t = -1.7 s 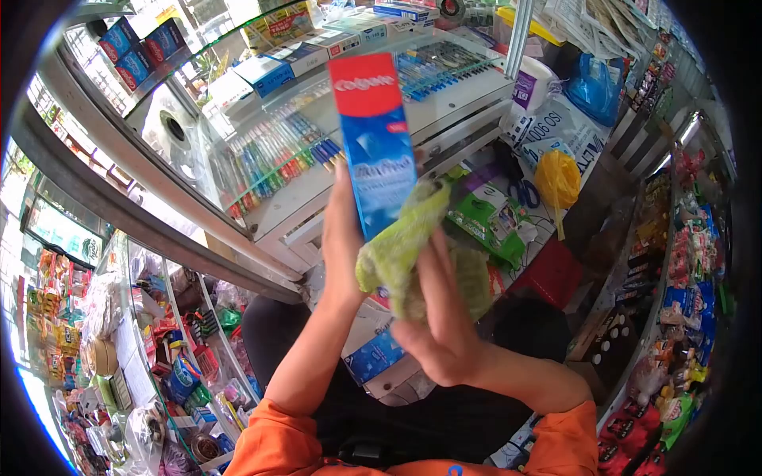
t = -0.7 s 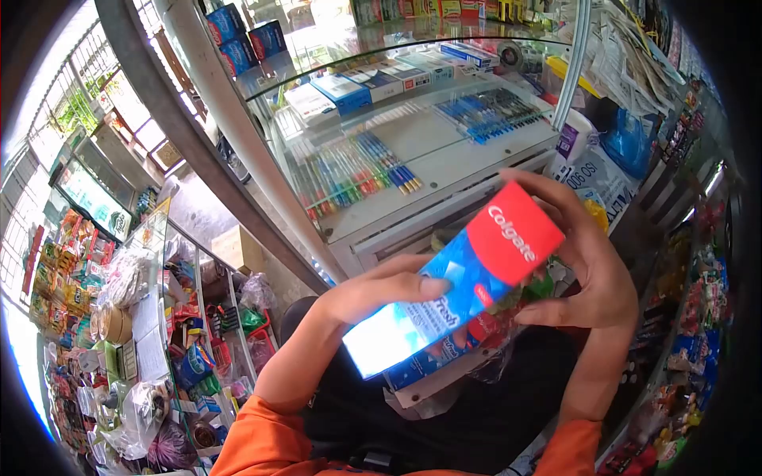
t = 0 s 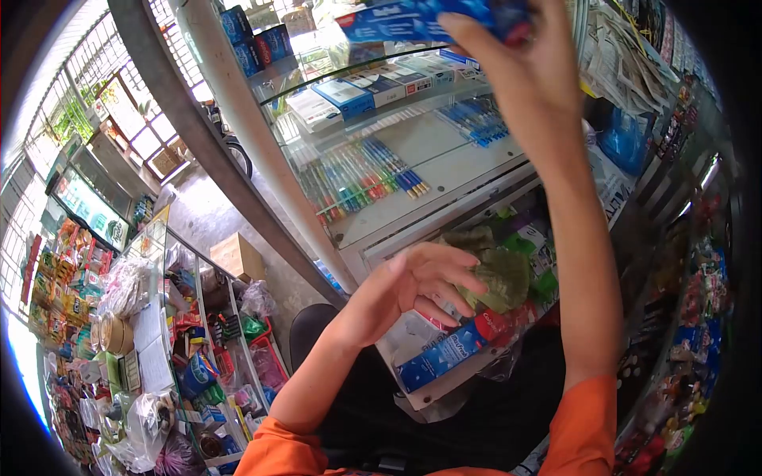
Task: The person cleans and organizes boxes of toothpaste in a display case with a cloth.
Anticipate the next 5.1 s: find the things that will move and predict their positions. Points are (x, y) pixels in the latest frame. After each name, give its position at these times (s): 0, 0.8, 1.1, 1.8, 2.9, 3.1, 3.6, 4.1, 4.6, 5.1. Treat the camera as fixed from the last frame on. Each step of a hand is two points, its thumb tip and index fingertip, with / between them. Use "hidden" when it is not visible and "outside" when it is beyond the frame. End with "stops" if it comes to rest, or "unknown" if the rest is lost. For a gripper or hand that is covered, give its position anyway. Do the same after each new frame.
blue and red Colgate toothpaste box: (429, 21) (312, 41) (305, 45) (309, 45) (316, 17) (316, 30) (307, 36) stops
blue and red Colgate toothpaste box: (455, 347) (455, 347) (455, 347) (455, 347) (455, 347) (455, 347) (455, 347) (455, 347) (455, 347) (457, 320)
green cleaning cloth: (494, 271) (494, 271) (494, 271) (494, 271) (494, 271) (494, 271) (494, 271) (494, 271) (475, 262) (524, 258)
clear plastic wrapper: (498, 361) (498, 361) (498, 361) (498, 361) (498, 361) (498, 361) (498, 361) (498, 361) (498, 361) (528, 335)
left hand: (396, 239)/(470, 257) (456, 264)/(489, 262) (454, 241)/(488, 244) (433, 242)/(470, 250) (431, 238)/(465, 247) (433, 240)/(467, 249) (419, 230)/(452, 240) (399, 218)/(432, 226) (462, 338)/(459, 319) (472, 339)/(462, 304)
right hand: (471, 2)/outside (327, 30)/outside (322, 27)/(339, 31) (301, 36)/(327, 18) (339, 31)/outside (320, 37)/(329, 19) (326, 28)/(321, 20) (497, 87)/(486, 54) (497, 293)/(500, 268) (563, 262)/(559, 245)

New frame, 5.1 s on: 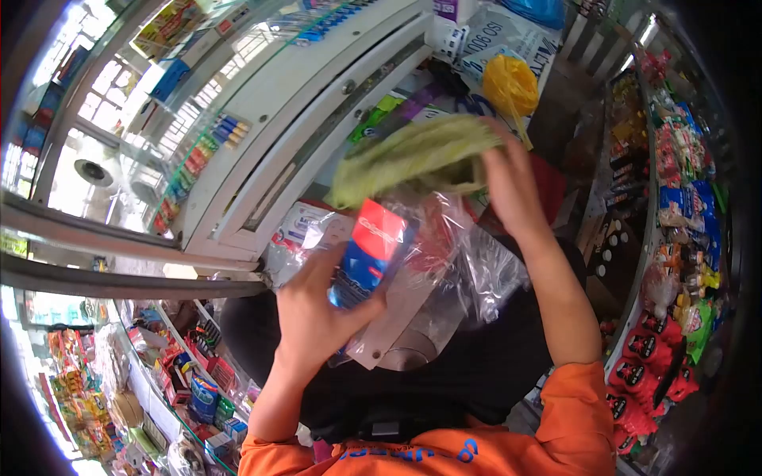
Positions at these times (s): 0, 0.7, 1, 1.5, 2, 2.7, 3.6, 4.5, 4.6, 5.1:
blue and red Colgate toothpaste box: (364, 259) (286, 235) (299, 194) (213, 131) (229, 162) (253, 159) (300, 212) (268, 193) (307, 216) (295, 185)
green cleaning cloth: (411, 157) (367, 174) (432, 108) (287, 205) (280, 179) (313, 181) (320, 178) (337, 189) (357, 151) (358, 184)
clear plastic wrapper: (458, 256) (371, 256) (407, 258) (364, 356) stops
left hand: (379, 286)/(349, 247) (290, 266)/(239, 227) (298, 227)/(241, 183) (141, 162)/(197, 113) (153, 201)/(224, 177) (171, 220)/(177, 138) (254, 184)/(262, 155) (205, 195)/(208, 144) (252, 209)/(251, 151) (235, 167)/(224, 116)
right hand: (478, 143)/(465, 120) (389, 180)/(376, 144) (506, 116)/(472, 69) (291, 257)/(255, 162) (277, 242)/(261, 159) (289, 242)/(287, 141) (315, 240)/(310, 151) (311, 262)/(292, 189) (339, 251)/(306, 173) (334, 260)/(304, 184)

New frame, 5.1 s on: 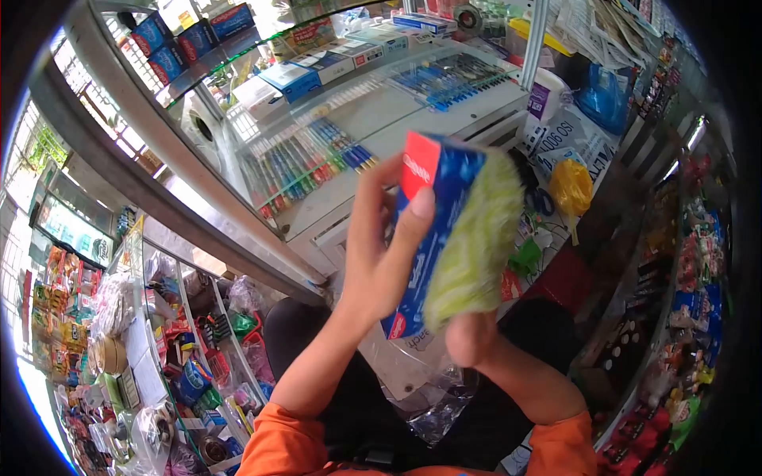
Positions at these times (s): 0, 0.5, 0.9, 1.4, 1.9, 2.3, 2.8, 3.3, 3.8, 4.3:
blue and red Colgate toothpaste box: (231, 20) (231, 20) (231, 20) (231, 20) (231, 20) (231, 20) (231, 21) (223, 11) (233, 24) (178, 6)
blue and red Colgate toothpaste box: (431, 226) (299, 191) (351, 186) (425, 182) (383, 207) (334, 234) (310, 237) (329, 246) (320, 242) (313, 239)
green cleaning cloth: (479, 240) (392, 262) (437, 238) (494, 215) (474, 230) (451, 270) stops
left hand: (424, 199)/(401, 155) (241, 187)/(288, 152) (435, 274)/(415, 207) (443, 207)/(399, 132) (324, 256)/(329, 172) (277, 271)/(307, 195) (259, 259)/(297, 201) (261, 263)/(277, 218) (268, 261)/(287, 206) (265, 261)/(287, 202)
right hand: (450, 288)/(443, 228) (386, 301)/(380, 248) (428, 276)/(427, 211) (501, 260)/(484, 188) (493, 216)/(459, 197) (415, 149)/(371, 43) (233, 27)/(244, 2) (230, 25)/outside (218, 20)/outside outside

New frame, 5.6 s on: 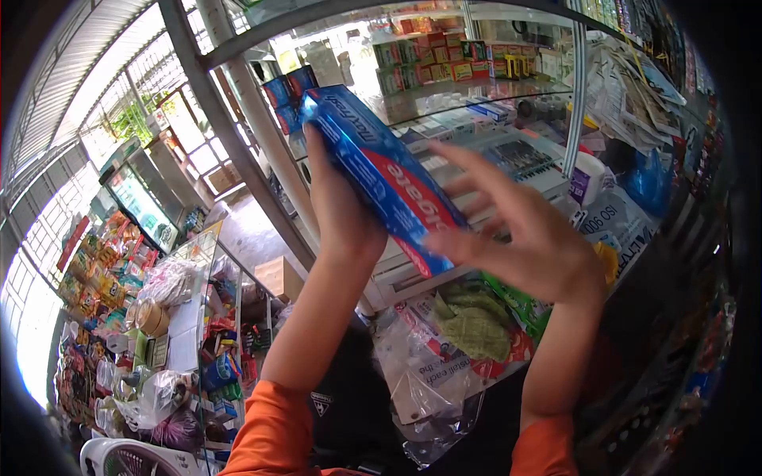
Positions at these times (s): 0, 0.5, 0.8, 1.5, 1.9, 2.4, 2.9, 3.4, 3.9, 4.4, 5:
blue and red Colgate toothpaste box: (383, 176) (370, 110) (359, 100) (408, 110) (427, 170) (447, 131) (409, 140) (298, 76) (270, 89) (232, 114) hidden
left hand: (304, 126)/(356, 113) (318, 89)/(366, 79) (317, 97)/(369, 88) (372, 98)/(398, 101) (399, 132)/(446, 155) (312, 114)/(388, 111) (319, 115)/(362, 109) (310, 215)/(351, 175) (281, 240)/(316, 209) (291, 239)/(322, 223) (353, 230)/(387, 229)
right hand: (442, 242)/(447, 152) (412, 199)/(433, 133) (396, 180)/(427, 109) (521, 114)/(472, 128) (522, 130)/(496, 128) (547, 122)/(529, 139) (460, 201)/(476, 161) (300, 100)/(336, 76) (297, 46)/(305, 49) (229, 81)/(248, 75) (433, 162)/(434, 157)

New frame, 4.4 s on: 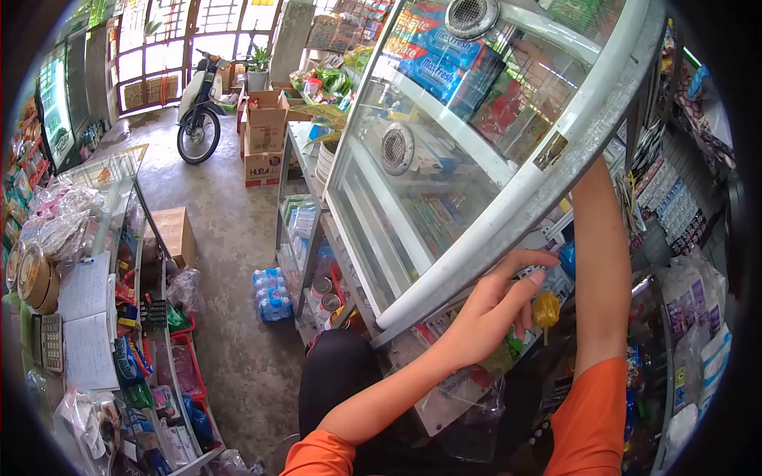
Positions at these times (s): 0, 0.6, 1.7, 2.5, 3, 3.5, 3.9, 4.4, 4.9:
left hand: (535, 275)/(549, 264) (531, 268)/(532, 269) (536, 285)/(540, 288) (554, 321)/(565, 318) (554, 321)/(565, 317) (561, 328)/(570, 325) (561, 328)/(568, 326) (559, 328)/(566, 327) (556, 321)/(563, 321)
right hand: (552, 44)/(525, 38) (610, 250)/(589, 235) unknown

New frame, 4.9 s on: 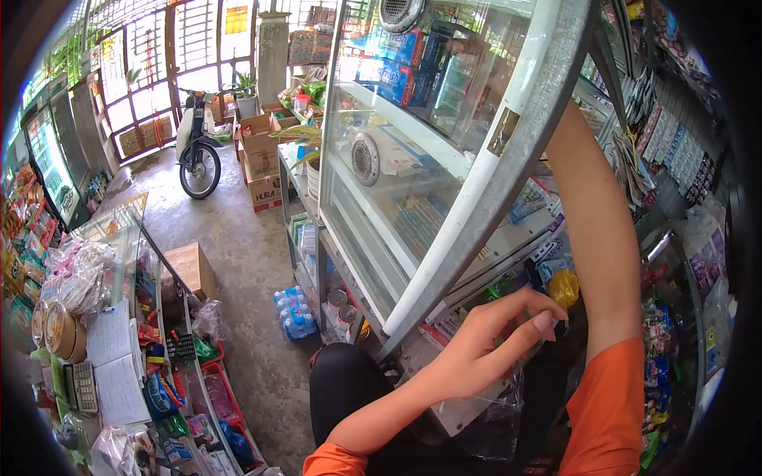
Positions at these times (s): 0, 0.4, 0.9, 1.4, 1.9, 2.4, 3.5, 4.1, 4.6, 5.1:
green cleaning cloth: (520, 338) (520, 338) (520, 338) (520, 338) (511, 321) (533, 299) (518, 286) stops
clear plastic wrapper: (486, 416) (486, 416) (486, 416) (486, 416) (517, 390) (529, 370) (495, 334) (594, 236) hidden hidden
left hand: (543, 319)/(556, 316) (544, 321)/(556, 318) (538, 310)/(552, 308) (522, 293)/(525, 295) (508, 420)/(527, 372) (504, 380)/(509, 369) (499, 335)/(494, 320) (568, 297)/(573, 292) (550, 311)/(562, 305) (527, 326)/(541, 316)
right hand: (499, 34)/(482, 35) (494, 16)/(476, 18) (553, 79)/(532, 76) (555, 266)/(547, 253) (525, 333)/(526, 319) (548, 314)/(556, 276) (520, 345)/(518, 319) (587, 227)/(591, 208) (468, 66)/(460, 52) (484, 93)/(471, 76)

